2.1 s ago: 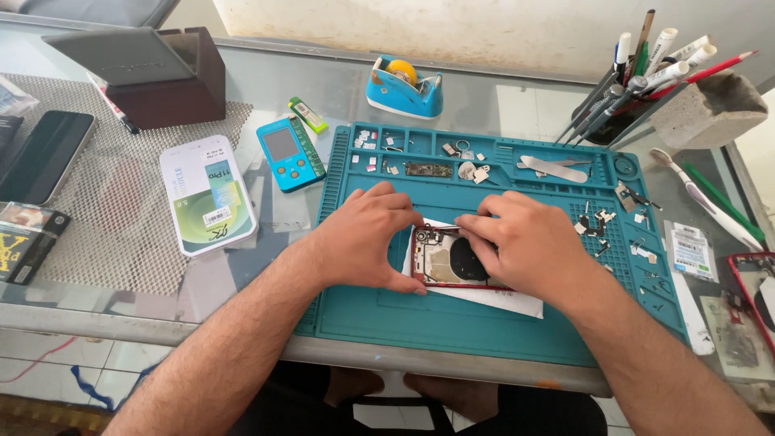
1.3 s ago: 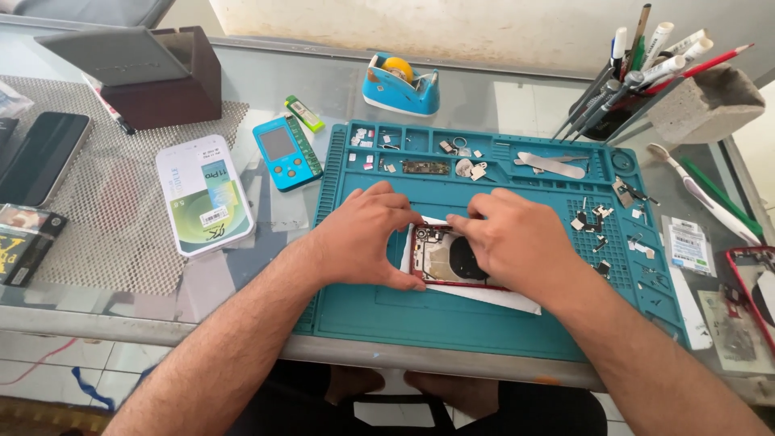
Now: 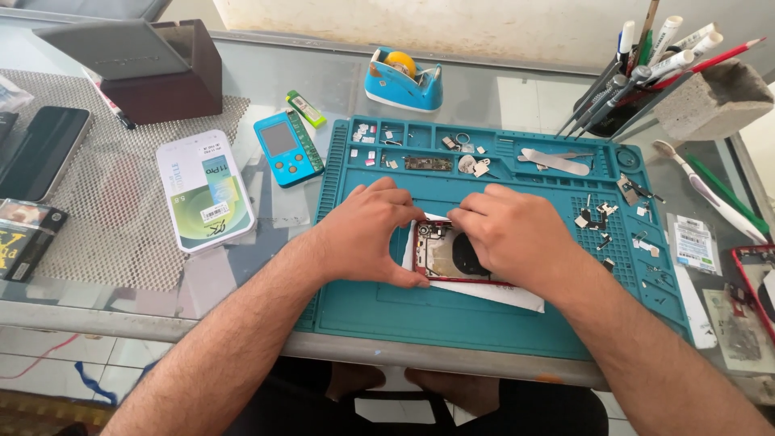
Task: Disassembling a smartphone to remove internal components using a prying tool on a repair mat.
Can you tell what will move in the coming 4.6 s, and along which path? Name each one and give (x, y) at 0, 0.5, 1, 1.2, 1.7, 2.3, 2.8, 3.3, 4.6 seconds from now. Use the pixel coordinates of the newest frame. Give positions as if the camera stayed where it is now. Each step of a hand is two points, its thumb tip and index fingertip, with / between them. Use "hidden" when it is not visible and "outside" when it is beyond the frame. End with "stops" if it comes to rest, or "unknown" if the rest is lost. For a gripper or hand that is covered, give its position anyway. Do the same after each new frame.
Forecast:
thin metal prying tweezers: (446, 219) (443, 222) (449, 221) (446, 220) (444, 227) (446, 216) (468, 199) (470, 206) (445, 218)
left hand: (423, 283)/(421, 221) (424, 283)/(420, 220) (423, 283)/(421, 219) (423, 284)/(421, 220) (423, 283)/(421, 218) (434, 224)/(435, 204) (406, 198)/(416, 197) (387, 207)/(388, 197) (421, 278)/(418, 217)
right hand: (465, 222)/(461, 225) (464, 222)/(460, 224) (454, 224)/(456, 221) (458, 218)/(459, 223) (454, 221)/(450, 228) (453, 220)/(444, 212) (475, 202)/(466, 199) (473, 209)/(471, 201) (471, 219)/(457, 222)

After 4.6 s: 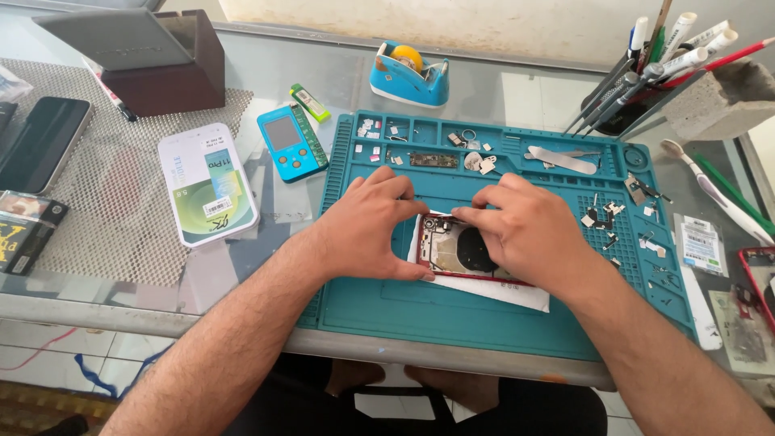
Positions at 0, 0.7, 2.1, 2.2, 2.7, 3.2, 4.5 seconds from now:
red smartphone housing: (473, 251) (472, 239) (486, 239) (486, 244) (483, 241) (483, 242) (473, 248)
thin metal prying tweezers: (451, 216) (449, 211) (479, 204) (478, 207) (486, 209) (491, 213) (456, 212)
left hand: (425, 276)/(423, 214) (442, 262)/(437, 203) (402, 212)/(383, 217) (399, 208)/(395, 206) (439, 278)/(430, 205) (443, 277)/(434, 204) (438, 277)/(434, 211)
right hand: (477, 217)/(462, 220) (463, 217)/(450, 215) (478, 207)/(479, 208) (479, 207)/(476, 212) (501, 217)/(492, 211) (508, 220)/(495, 215) (479, 213)/(468, 215)

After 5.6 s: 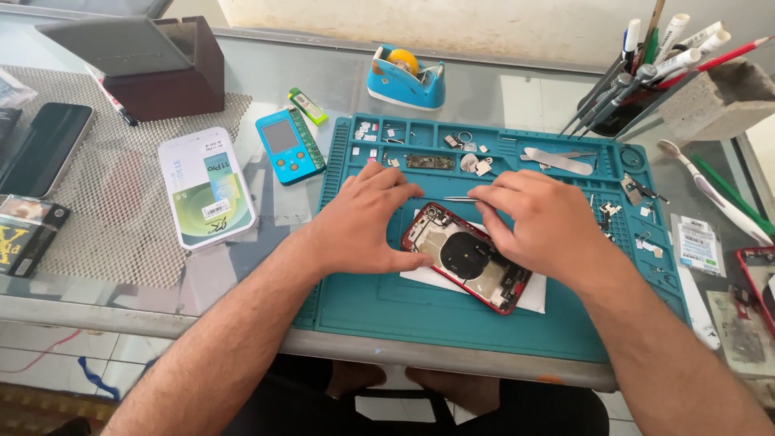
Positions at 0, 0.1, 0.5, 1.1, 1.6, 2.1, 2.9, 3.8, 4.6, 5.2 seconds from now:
red smartphone housing: (466, 257) (467, 256) (453, 262) (462, 266) (455, 269) (452, 258) (455, 267) stops
thin metal prying tweezers: (469, 199) (470, 201) (476, 219) (507, 200) (513, 206) (509, 215) (489, 221) (489, 222) (484, 214) (490, 217)
white padded pouch with printed text: (454, 282) (454, 282) (454, 282) (454, 282) (454, 282) (500, 252) (492, 243) stops
left hand: (427, 260)/(422, 194) (429, 269)/(415, 209) (413, 239)/(423, 192) (484, 288)/(435, 201) (491, 279)/(428, 218) (481, 268)/(424, 192) (489, 269)/(424, 203) (483, 270)/(422, 213) (486, 272)/(423, 216) (490, 270)/(427, 234)
right hand: (479, 203)/(472, 199) (477, 205)/(471, 202) (487, 223)/(471, 225) (513, 205)/(510, 201) (527, 215)/(522, 215) (524, 296)/(516, 223) (517, 235)/(502, 220) (517, 234)/(504, 230) (506, 222)/(497, 228) (535, 235)/(501, 217)

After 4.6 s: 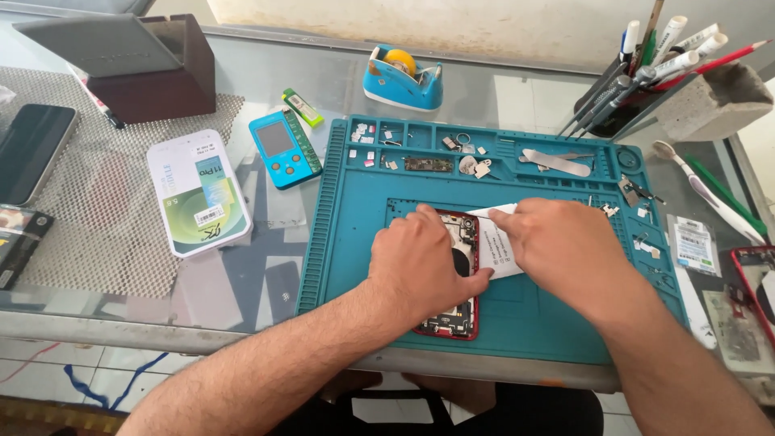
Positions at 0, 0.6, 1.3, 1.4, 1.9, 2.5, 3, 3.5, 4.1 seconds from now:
thin metal prying tweezers: (484, 217) (490, 219) (488, 218) (493, 222) (500, 222) (496, 221) stops
left hand: (488, 275)/(422, 218) (491, 273)/(427, 237) (489, 274)/(424, 225) (488, 274)/(423, 226) (489, 275)/(422, 227) (491, 273)/(429, 237) stops
right hand: (508, 225)/(498, 231) (535, 237)/(500, 219) (508, 223)/(498, 232) (514, 224)/(503, 234) (511, 225)/(507, 226) (522, 233)/(507, 226) (522, 228)/(500, 216) (515, 227)/(504, 215) (522, 227)/(504, 221)

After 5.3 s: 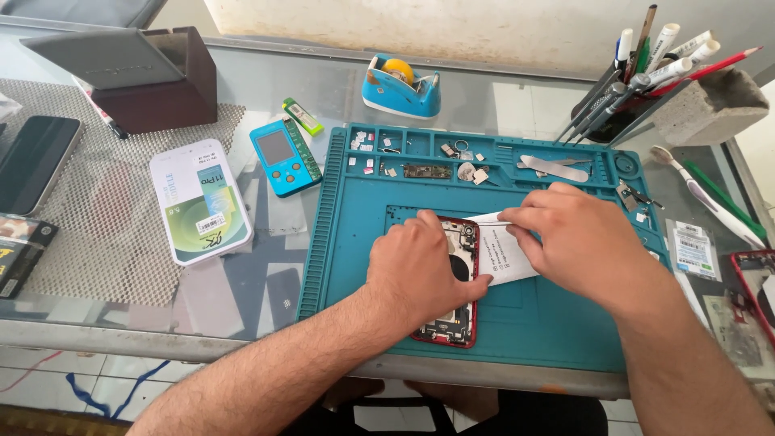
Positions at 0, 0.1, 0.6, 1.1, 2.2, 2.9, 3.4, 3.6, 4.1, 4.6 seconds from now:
thin metal prying tweezers: (498, 223) (498, 223) (492, 222) (489, 214) (505, 198) (497, 216) (498, 225) (498, 223) (494, 219) (489, 216)
left hand: (491, 279)/(426, 243) (491, 279)/(427, 244) (491, 279)/(427, 243) (491, 280)/(427, 243) (438, 195)/(442, 190) (392, 206)/(392, 203) (467, 254)/(445, 210) (464, 259)/(442, 214) stops
right hand: (517, 231)/(503, 221) (517, 231)/(504, 221) (523, 228)/(502, 223) (517, 224)/(499, 220) (514, 194)/(506, 200) (511, 219)/(499, 213) (512, 233)/(503, 223) (513, 231)/(503, 221) (512, 218)/(501, 220) (505, 216)/(490, 216)

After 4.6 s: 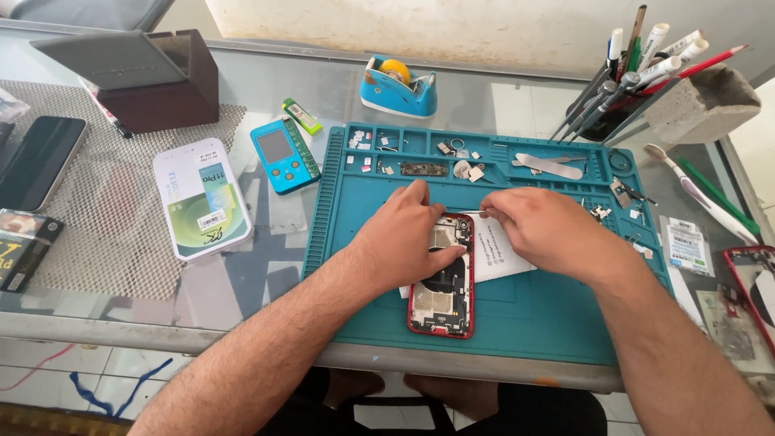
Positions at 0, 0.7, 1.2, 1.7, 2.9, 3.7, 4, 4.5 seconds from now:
left hand: (457, 254)/(439, 214) (455, 214)/(454, 194) (400, 196)/(394, 204) (376, 205)/(374, 212) (423, 211)/(421, 192) (479, 309)/(442, 212) stops
right hand: (497, 212)/(483, 213) (484, 197)/(495, 225) (497, 191)/(505, 214) (491, 204)/(487, 203) (499, 215)/(492, 209) (499, 224)/(493, 221) (497, 220)/(490, 224) (488, 208)/(471, 209)

